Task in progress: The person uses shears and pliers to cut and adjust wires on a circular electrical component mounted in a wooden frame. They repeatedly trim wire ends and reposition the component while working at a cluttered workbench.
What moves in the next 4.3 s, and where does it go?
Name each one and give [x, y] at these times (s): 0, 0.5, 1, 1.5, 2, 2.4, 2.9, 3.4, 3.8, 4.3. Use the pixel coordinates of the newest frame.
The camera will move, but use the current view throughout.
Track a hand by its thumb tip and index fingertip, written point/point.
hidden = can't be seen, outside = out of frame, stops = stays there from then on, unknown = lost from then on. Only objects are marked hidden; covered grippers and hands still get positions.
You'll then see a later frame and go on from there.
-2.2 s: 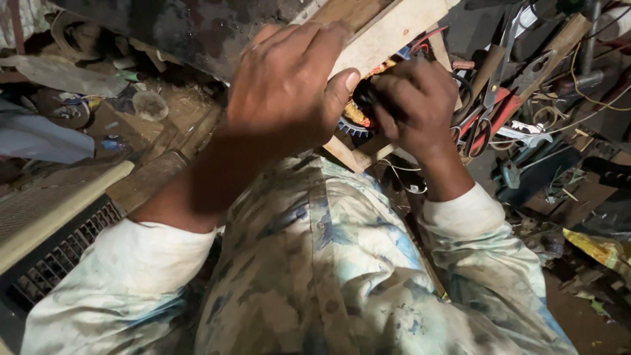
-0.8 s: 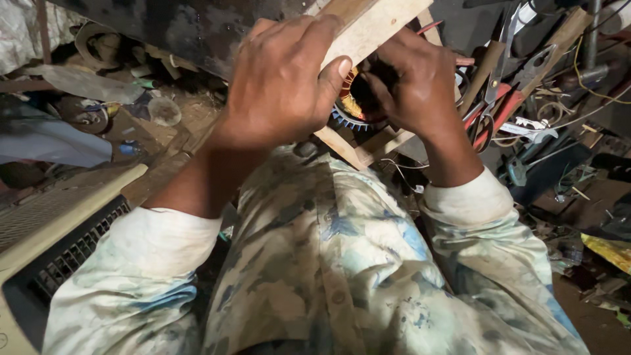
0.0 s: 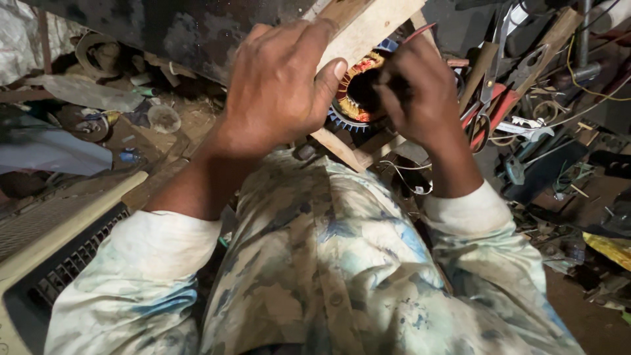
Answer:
wooden frame with blue motor stator: [361, 87] [356, 86] [355, 85] [354, 85] [352, 86] [352, 84] [349, 85] [349, 82] [354, 84] [359, 88]
left hand: [340, 64]/[332, 27] [341, 63]/[331, 26] [341, 58]/[330, 24] [335, 58]/[327, 25] [339, 54]/[329, 23] [337, 57]/[326, 23] [338, 56]/[327, 25] [340, 53]/[329, 26] [343, 55]/[332, 24] [311, 60]/[307, 36]
right hand: [375, 81]/[389, 74] [362, 85]/[369, 73] [367, 84]/[369, 78] [361, 80]/[362, 64] [366, 82]/[372, 70] [362, 76]/[369, 65] [362, 82]/[365, 66] [362, 84]/[366, 76] [360, 91]/[371, 70] [468, 105]/[480, 121]

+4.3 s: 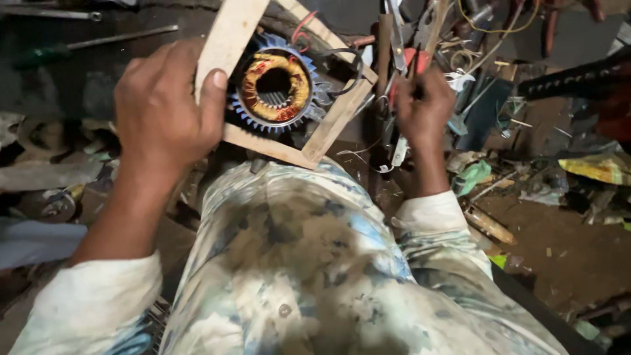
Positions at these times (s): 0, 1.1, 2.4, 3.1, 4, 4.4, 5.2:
wooden frame with blue motor stator: [276, 85] [277, 82] [278, 78] [275, 71] [276, 70] [279, 65] [278, 74]
red-handled pliers: [416, 51] [415, 53] [343, 127] [318, 114] [320, 111] [325, 107] [359, 115]
left hand: [217, 72]/[206, 50] [275, 118]/[266, 81] [245, 19]/[228, 6] [254, 10]/outside [251, 7]/outside [264, 8]/outside [304, 104]/[298, 83]
right hand: [398, 72]/[413, 82] [395, 86]/[422, 73] [383, 179]/[348, 138] [365, 159]/[340, 145] [371, 149]/[345, 140] [375, 144]/[352, 136] [396, 166]/[360, 137]

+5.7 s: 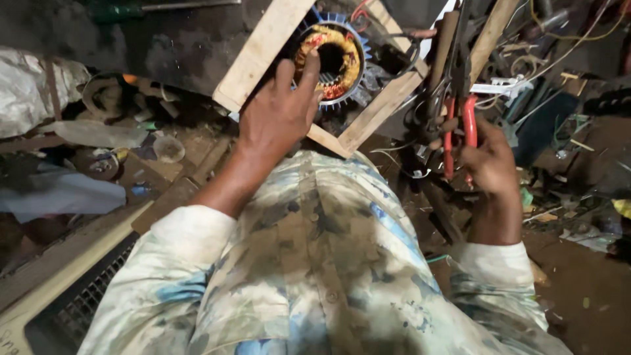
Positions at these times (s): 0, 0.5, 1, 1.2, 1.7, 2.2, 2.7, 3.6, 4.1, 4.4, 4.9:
red-handled pliers: [460, 106] [490, 69] [489, 58] stops
left hand: [318, 96]/[314, 56] [324, 92]/[314, 42] [319, 91]/[314, 45] [317, 87]/[315, 46] [320, 84]/[319, 45] [318, 87]/[319, 57] [317, 89]/[318, 49] [317, 73]/[302, 36] [318, 96]/[297, 52] [329, 98]/[304, 50] [332, 99]/[303, 52]
right hand: [463, 154]/[448, 121] [472, 96]/[493, 61] [396, 86]/[399, 66] [337, 63]/[325, 36] [337, 55]/[333, 44] [326, 40]/[320, 26] [323, 19]/outside [336, 48]/[342, 39] stops

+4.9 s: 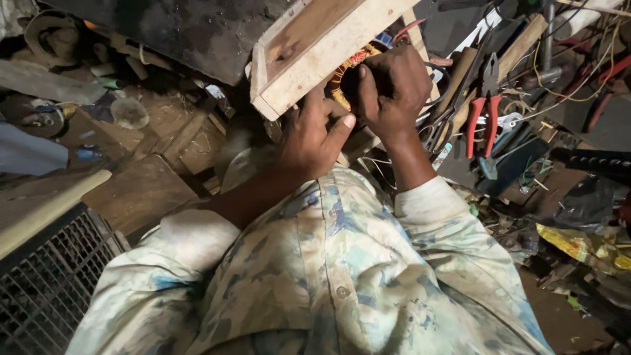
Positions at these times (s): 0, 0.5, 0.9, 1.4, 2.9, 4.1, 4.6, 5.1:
wooden frame with blue motor stator: [347, 77] [349, 71] [348, 68] [348, 69] [347, 73] [349, 60] [371, 66] [367, 75]
left hand: [348, 119]/[328, 65] [353, 116]/[346, 82] [349, 106]/[331, 64] [339, 114]/[331, 115] [336, 121]/[340, 124] [331, 124]/[321, 89] [357, 40]/outside [355, 22]/outside
right hand: [364, 66]/[374, 65] [363, 69]/[371, 65] [363, 69]/[371, 65] [362, 71]/[371, 68] [357, 84]/[365, 77] [351, 67]/[361, 40] [367, 88]/[377, 68] [351, 86]/[356, 68]

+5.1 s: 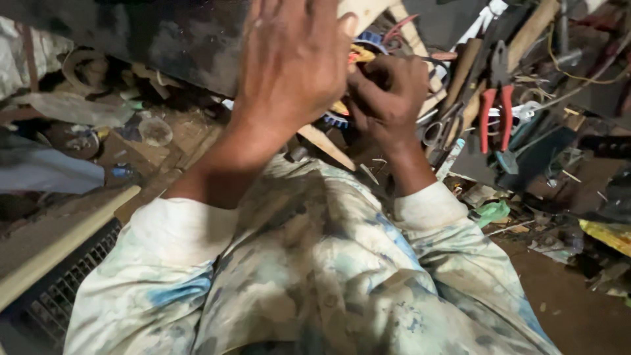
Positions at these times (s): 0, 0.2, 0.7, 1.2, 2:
left hand: [338, 26]/outside [335, 29]/[321, 0] [328, 23]/outside [330, 21]/outside [331, 21]/outside
right hand: [347, 88]/[350, 70] [346, 88]/[347, 75] [341, 96]/[348, 79] [330, 105]/[345, 79] [342, 120]/[355, 100]

